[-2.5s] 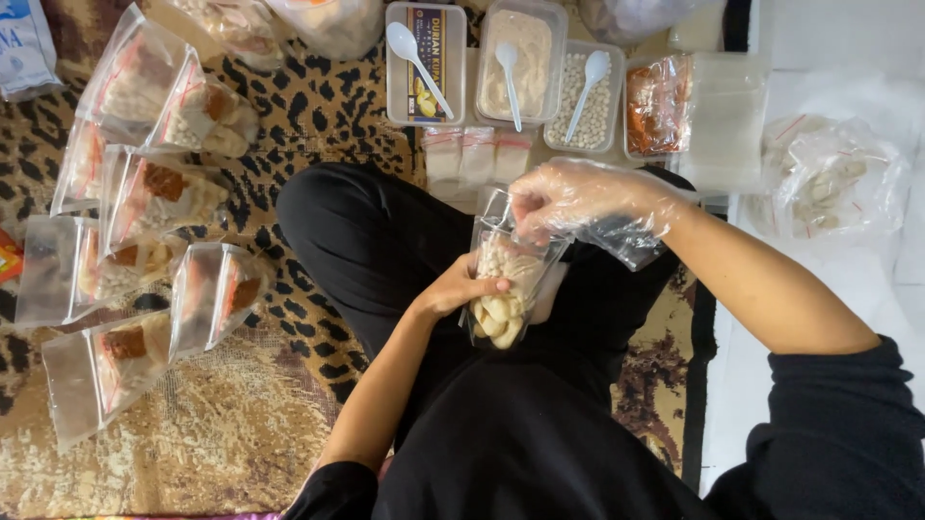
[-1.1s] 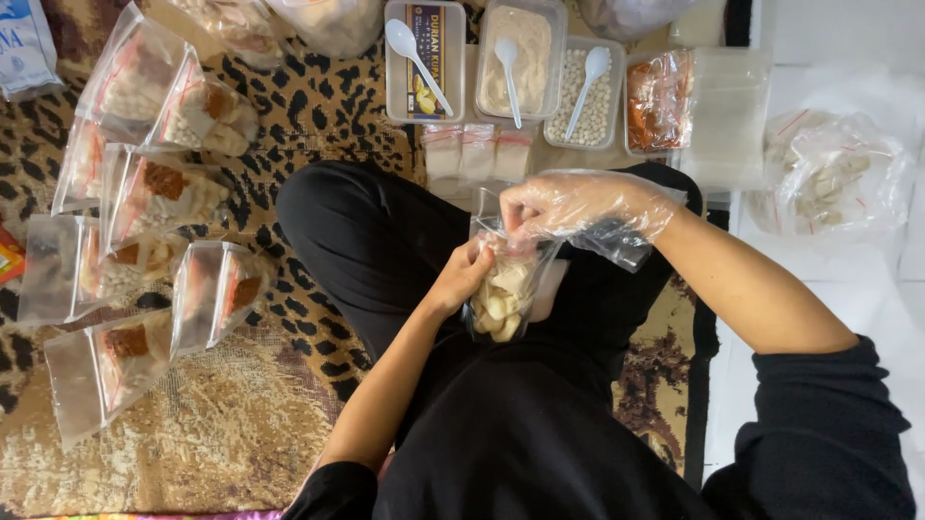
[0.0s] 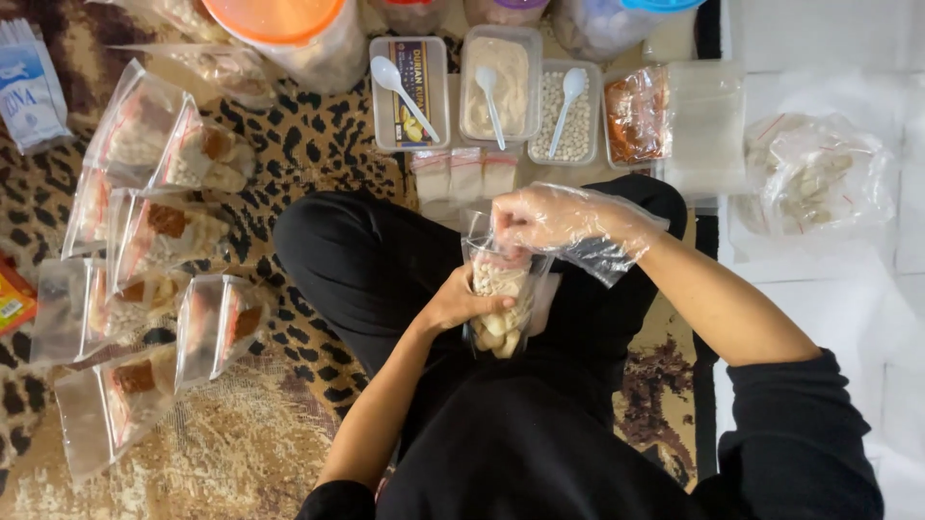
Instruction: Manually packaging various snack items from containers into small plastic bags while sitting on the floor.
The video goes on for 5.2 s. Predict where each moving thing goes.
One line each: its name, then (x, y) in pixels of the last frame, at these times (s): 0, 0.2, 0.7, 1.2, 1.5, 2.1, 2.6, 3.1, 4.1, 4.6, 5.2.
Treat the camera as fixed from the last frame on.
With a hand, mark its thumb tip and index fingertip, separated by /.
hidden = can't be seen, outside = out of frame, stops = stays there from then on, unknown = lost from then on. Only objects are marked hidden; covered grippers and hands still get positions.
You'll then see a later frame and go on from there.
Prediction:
clear zip pouch of snacks: (502, 295) (508, 293) (511, 292) (473, 240) (479, 202) (512, 178) (518, 201) (507, 234) (500, 257) (497, 265) (489, 262)
small red seasoning sachet: hidden hidden hidden hidden hidden (651, 92) (641, 60) (547, 166) (538, 233) (534, 252) (530, 251)
left hand: (516, 311)/(512, 269) (523, 314)/(520, 270) (526, 309)/(523, 270) (485, 240)/(480, 205) (494, 188)/(472, 170) (541, 178)/(521, 150) (539, 216)/(531, 177) (530, 242)/(527, 203) (512, 241)/(521, 209) (495, 204)/(513, 229) (486, 204)/(502, 230)
right hand: (504, 243)/(505, 243) (515, 263)/(527, 265) (526, 260)/(528, 268) (717, 69)/(707, 74) (654, 137)/(656, 128) (653, 93)/(659, 96) (652, 66)/(658, 23) (560, 132)/(533, 136) (545, 235)/(525, 236) (544, 237)/(526, 246) (537, 238)/(520, 251)

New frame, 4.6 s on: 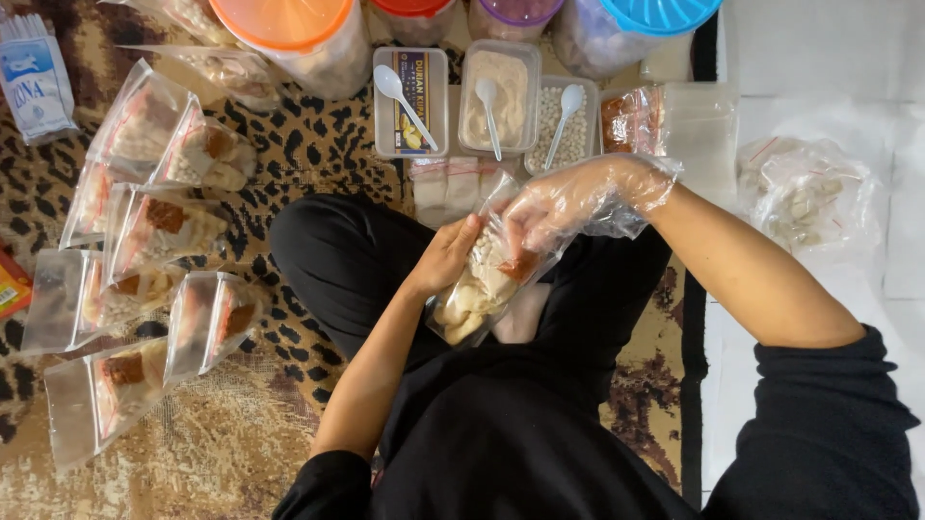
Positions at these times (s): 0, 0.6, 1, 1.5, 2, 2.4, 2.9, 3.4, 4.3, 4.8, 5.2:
clear zip pouch of snacks: (484, 273) (477, 270) (481, 269) (476, 269) (473, 260) (475, 267) (483, 264) (489, 276) (495, 312) (497, 311) (495, 291)
small red seasoning sachet: (519, 261) (514, 260) (519, 258) (512, 259) (506, 247) (502, 263) (514, 256) (521, 269) (516, 308) (518, 307) (522, 279)
left hand: (483, 213)/(501, 238) (475, 213)/(491, 239) (476, 215)/(491, 240) (481, 208)/(497, 242) (465, 202)/(481, 227) (467, 215)/(481, 238) (489, 274)/(476, 196) (493, 290)/(475, 212) (500, 329)/(492, 260) (499, 329)/(493, 258) (503, 297)/(495, 258)
right hand: (528, 248)/(512, 256) (522, 248)/(506, 260) (512, 237)/(516, 245) (504, 244)/(494, 258) (527, 245)/(493, 220) (518, 253)/(498, 250) (530, 242)/(507, 240) (532, 258)/(515, 258) (495, 305)/(506, 306) (513, 277)/(506, 291) (513, 240)/(517, 252)

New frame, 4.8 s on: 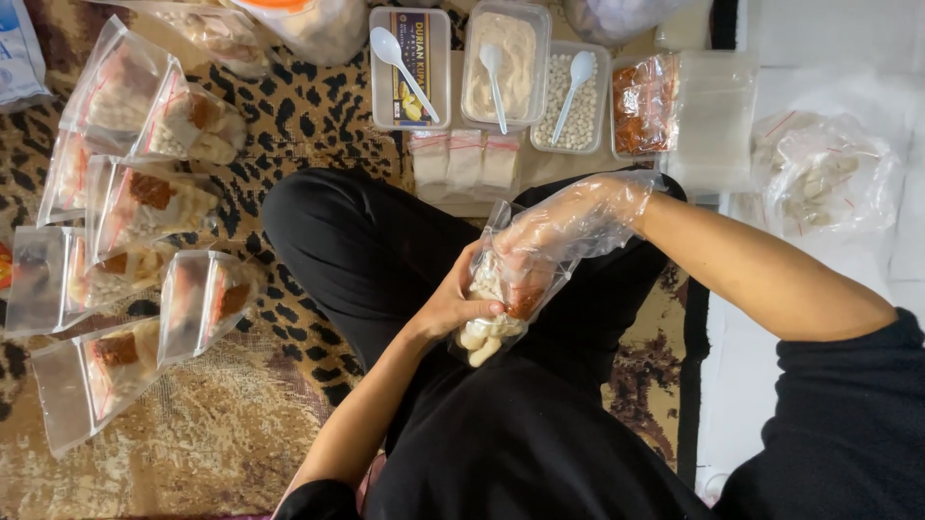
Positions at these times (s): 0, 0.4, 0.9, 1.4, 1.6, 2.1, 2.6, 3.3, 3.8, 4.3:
clear zip pouch of snacks: (502, 293) (501, 273) (498, 251) (497, 240) (494, 242) (489, 234) (507, 249) (512, 247) stops
small red seasoning sachet: (525, 290) (528, 261) (526, 238) (520, 230) (519, 234) (516, 217) (527, 239) (533, 242) (535, 237) (541, 241)
left hand: (504, 313)/(498, 238) (509, 280)/(501, 239) (517, 253)/(506, 220) (516, 234)/(501, 208) (516, 241)/(503, 212) (508, 209)/(492, 203) (522, 213)/(510, 205) (513, 204)/(515, 202) (502, 193)/(506, 197) (501, 198)/(504, 202)
right hand: (520, 260)/(513, 274) (522, 221)/(524, 233) (528, 180)/(533, 189) (525, 170)/(525, 171) (523, 170)/(511, 175) (529, 142)/(552, 95) (515, 199)/(514, 180) (517, 204)/(521, 186) (533, 185)/(531, 184) (551, 191)/(556, 194)

